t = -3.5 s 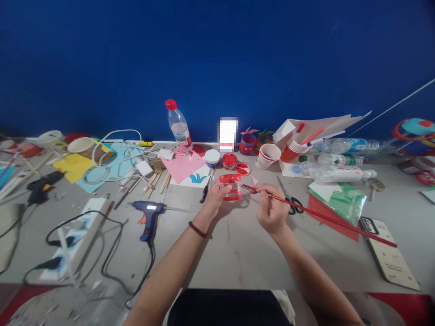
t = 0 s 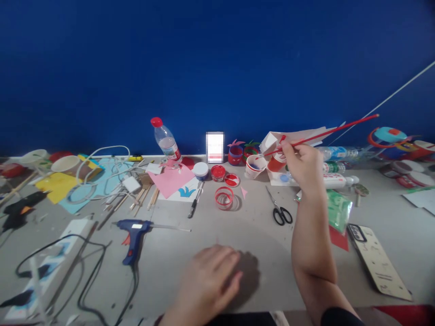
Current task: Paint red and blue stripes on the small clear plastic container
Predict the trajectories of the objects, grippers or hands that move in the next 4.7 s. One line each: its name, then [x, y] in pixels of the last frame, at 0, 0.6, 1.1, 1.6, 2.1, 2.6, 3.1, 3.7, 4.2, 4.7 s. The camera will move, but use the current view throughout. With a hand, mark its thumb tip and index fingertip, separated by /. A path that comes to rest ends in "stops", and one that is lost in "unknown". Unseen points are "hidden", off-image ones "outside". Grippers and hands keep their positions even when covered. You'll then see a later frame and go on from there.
long red paintbrush: [318, 137] [278, 142] [270, 148] [272, 148] [273, 148] [273, 147] [273, 148] [268, 150] stops
left hand: [239, 273]/[247, 256] [288, 325]/[278, 312] [287, 325]/[278, 306] stops
right hand: [283, 143]/[279, 152] [261, 148]/[264, 154] [259, 149]/[262, 154] [262, 149]/[265, 158] stops

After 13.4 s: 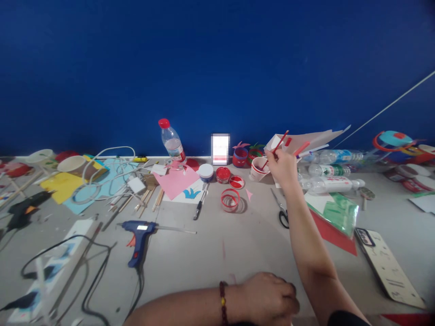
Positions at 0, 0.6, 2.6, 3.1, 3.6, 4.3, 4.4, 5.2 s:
long red paintbrush: [275, 149] [273, 152] [276, 149] [274, 150] [273, 151] [273, 151] [273, 152] [305, 145]
right hand: [266, 151]/[271, 162] [265, 152]/[267, 162] [267, 151]/[271, 161] [266, 152]/[270, 162] [266, 151]/[269, 161] [265, 152]/[269, 161] [266, 151]/[268, 161] [293, 140]/[290, 153]

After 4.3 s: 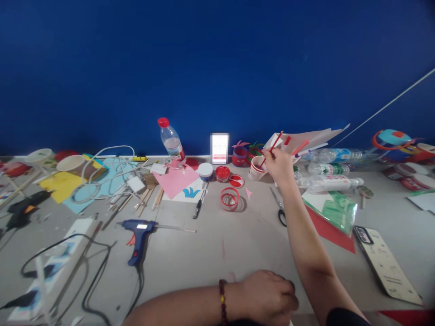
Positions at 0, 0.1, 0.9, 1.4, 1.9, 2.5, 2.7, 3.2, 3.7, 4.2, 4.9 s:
long red paintbrush: [272, 149] [273, 150] [304, 144] [295, 146] [279, 148] [271, 150] [279, 147] [272, 151] [273, 151] [277, 147] [276, 148]
right hand: [264, 151]/[268, 160] [265, 150]/[267, 160] [292, 139]/[290, 151] [285, 146]/[282, 148] [270, 153]/[267, 156] [266, 155]/[262, 159] [269, 153]/[265, 156] [268, 154]/[264, 158] [269, 153]/[265, 155] [269, 152]/[267, 147] [269, 152]/[266, 154]

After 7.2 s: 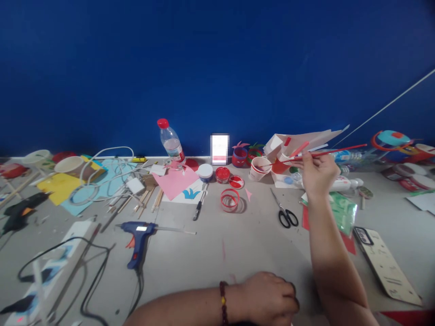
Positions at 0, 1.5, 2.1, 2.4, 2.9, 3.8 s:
long red paintbrush: hidden [336, 161] [340, 159] [344, 161] [346, 161] [351, 161]

